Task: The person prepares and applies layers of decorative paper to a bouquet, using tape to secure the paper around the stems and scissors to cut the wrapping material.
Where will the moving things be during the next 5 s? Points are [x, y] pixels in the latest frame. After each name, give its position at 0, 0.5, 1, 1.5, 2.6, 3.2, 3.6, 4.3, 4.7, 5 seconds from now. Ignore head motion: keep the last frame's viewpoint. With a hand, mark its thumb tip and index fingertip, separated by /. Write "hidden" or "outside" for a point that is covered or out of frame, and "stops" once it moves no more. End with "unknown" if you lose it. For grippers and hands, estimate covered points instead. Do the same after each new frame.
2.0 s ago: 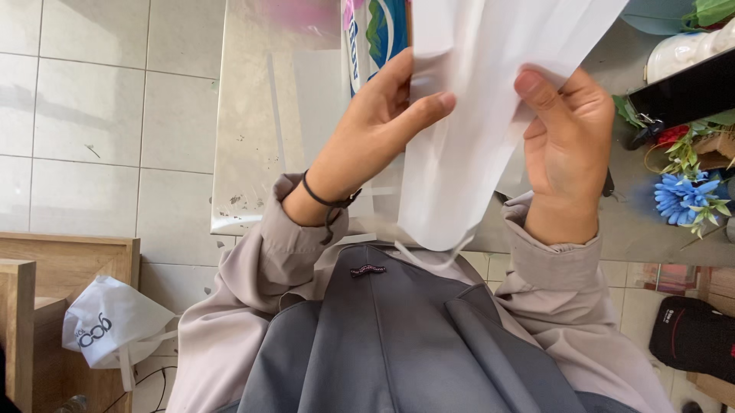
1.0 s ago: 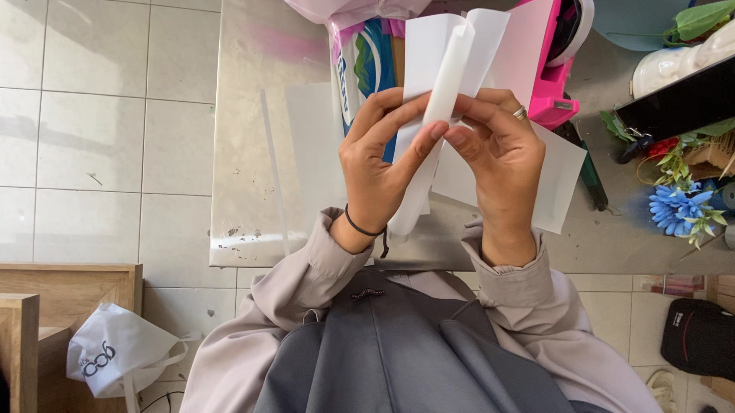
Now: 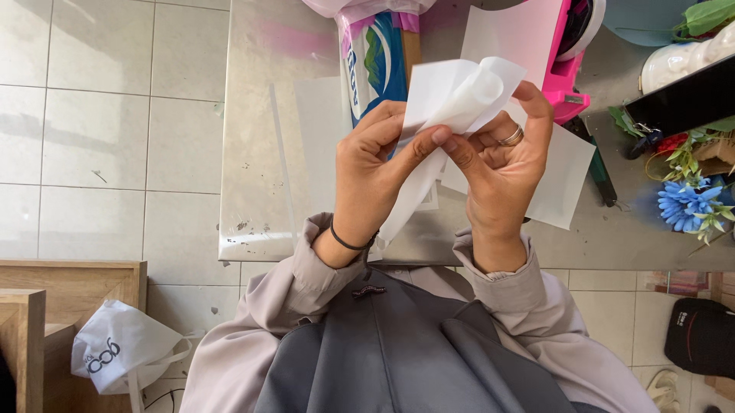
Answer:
white pleated wrapping sheet with clear border: [440, 128] [451, 146] [464, 167] [451, 98] [502, 57] [507, 61] [507, 70] [535, 92] [531, 90] [519, 121]
left hand: [440, 133]/[433, 146] [470, 150]/[451, 160] [472, 158]/[443, 167] [441, 112]/[430, 71] [481, 88]/[492, 66] [506, 107]/[495, 78] [508, 100]/[498, 99] [514, 118]/[491, 129] [498, 126]/[483, 130] [509, 137]/[468, 146]
right hand: [445, 136]/[514, 89] [444, 113]/[493, 98] [438, 100]/[489, 112] [466, 141]/[455, 128] [524, 99]/[509, 86] [501, 108]/[503, 99] [491, 108]/[505, 106] [560, 20]/[594, 19] outside/[607, 27] outside/[625, 24]

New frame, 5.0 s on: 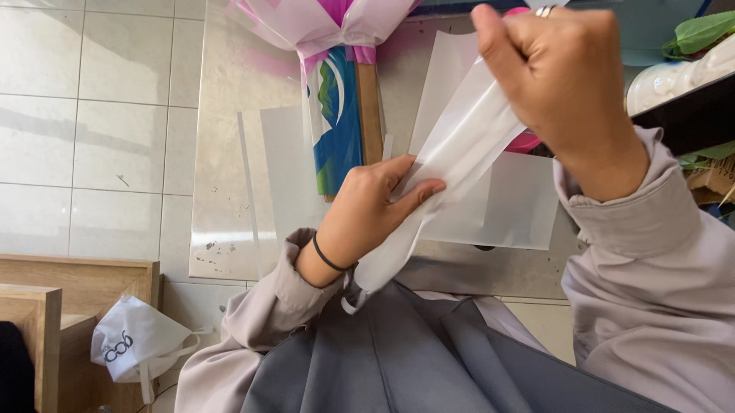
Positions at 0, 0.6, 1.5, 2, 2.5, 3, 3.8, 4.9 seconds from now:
white pleated wrapping sheet with clear border: [442, 172] [493, 90] [278, 104] [265, 86] [251, 74] [262, 96] [268, 117] [288, 127]
left hand: [437, 186]/[401, 192] [416, 244]/[466, 242] [404, 175]/[397, 189] [403, 175]/[391, 195] [399, 183]/[390, 200] [417, 186]/[408, 200] [439, 183]/[396, 218] [442, 185]/[432, 215]
right hand: [475, 19]/[537, 83] [631, 242]/[586, 261] [395, 228]/[408, 201] [541, 103]/[533, 113] [526, 146]/[516, 147] [520, 138]/[510, 146] [510, 140]/[502, 148] [465, 187]/[546, 144]

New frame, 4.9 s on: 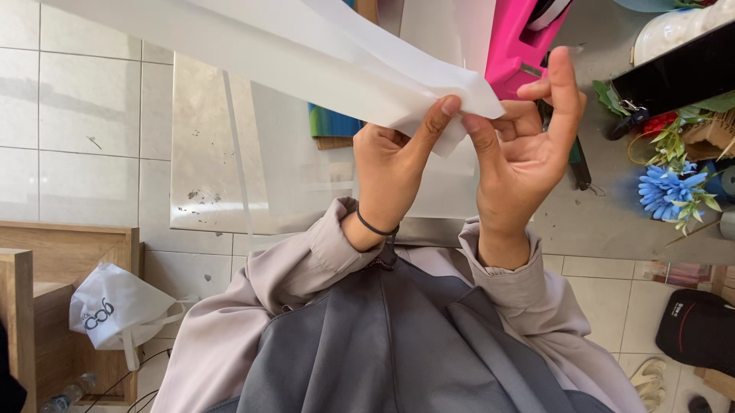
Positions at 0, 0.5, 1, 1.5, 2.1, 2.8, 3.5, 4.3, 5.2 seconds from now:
white pleated wrapping sheet with clear border: [276, 34] [171, 134] [188, 138] [133, 89] [141, 76] [164, 76] [204, 53] [216, 42] [504, 216]
left hand: [451, 107]/[437, 146] [433, 106]/[423, 94] [419, 99]/[410, 97] [368, 83]/[372, 112] [381, 75]/[381, 93] [392, 103]/[392, 117] [422, 103]/[388, 158] [418, 113]/[421, 116] [427, 231]/[441, 276]
right hand: [474, 114]/[566, 62] [455, 111]/[448, 127] [433, 102]/[433, 149] [541, 48]/[535, 72] [522, 96]/[519, 104] [507, 93]/[509, 99] [491, 160]/[506, 162] [449, 140]/[458, 127] [628, 256]/[601, 240]

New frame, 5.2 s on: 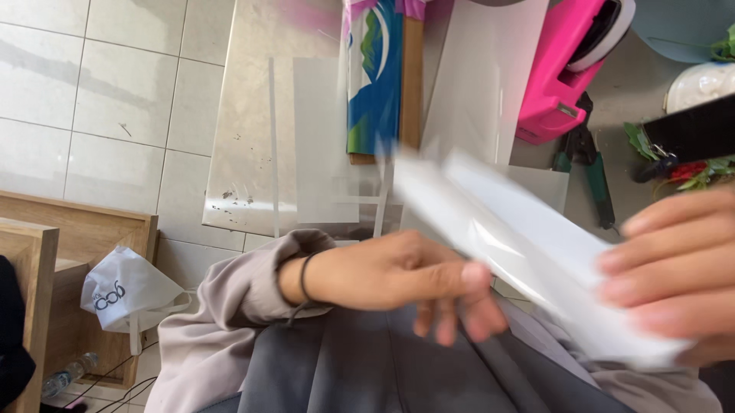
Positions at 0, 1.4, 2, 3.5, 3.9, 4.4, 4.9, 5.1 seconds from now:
white pleated wrapping sheet with clear border: [540, 258] [387, 109] [393, 109] [401, 114] stops
left hand: [478, 273]/[480, 313] [379, 32]/outside [391, 31]/outside [398, 37]/[404, 11] [397, 16]/[402, 12] [407, 34]/[400, 12] stops
right hand: [664, 314]/[639, 296] [398, 26]/[389, 2] [413, 29]/[403, 7] [587, 103]/[588, 105] [564, 151]/[561, 152] [433, 17]/[443, 24] outside outside

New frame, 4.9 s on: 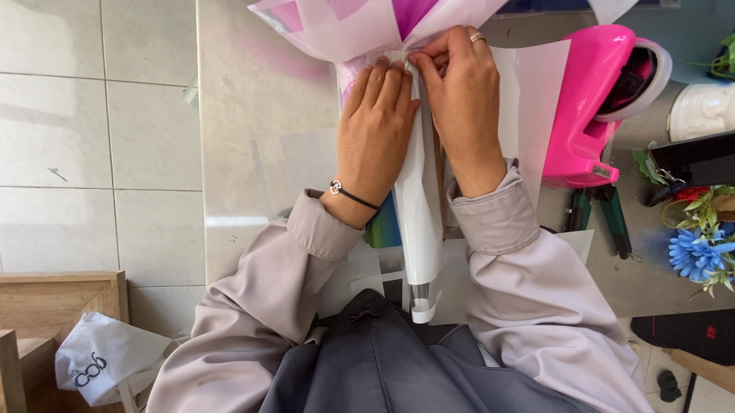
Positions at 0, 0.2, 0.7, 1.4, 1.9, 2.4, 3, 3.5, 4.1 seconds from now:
white pleated wrapping sheet with clear border: [417, 189] [419, 189] [419, 188] [409, 181] [412, 181] [419, 174] [417, 174] [419, 179] [416, 188]
left hand: [410, 95]/[405, 71] [413, 96]/[405, 72] [373, 81]/[372, 76] [371, 63]/[333, 65] [385, 53]/[333, 63] [385, 54]/[331, 61] [385, 55]/[329, 64] [383, 54]/[327, 66] [381, 77]/[366, 66]
right hand: [416, 53]/[431, 56] [424, 53]/[466, 58] [414, 90]/[404, 60] [392, 116]/[383, 73] [396, 127]/[393, 76] [619, 147]/[618, 151] [596, 180]/[588, 179] [434, 90]/[427, 88] [384, 59]/[376, 60]

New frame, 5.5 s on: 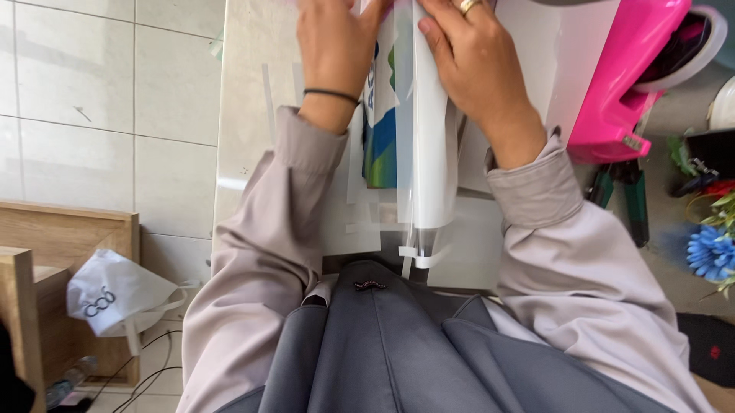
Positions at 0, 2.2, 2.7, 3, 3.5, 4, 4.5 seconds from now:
white pleated wrapping sheet with clear border: [427, 126] [407, 147] [406, 149] [396, 138] [403, 147] [410, 183] [404, 168]

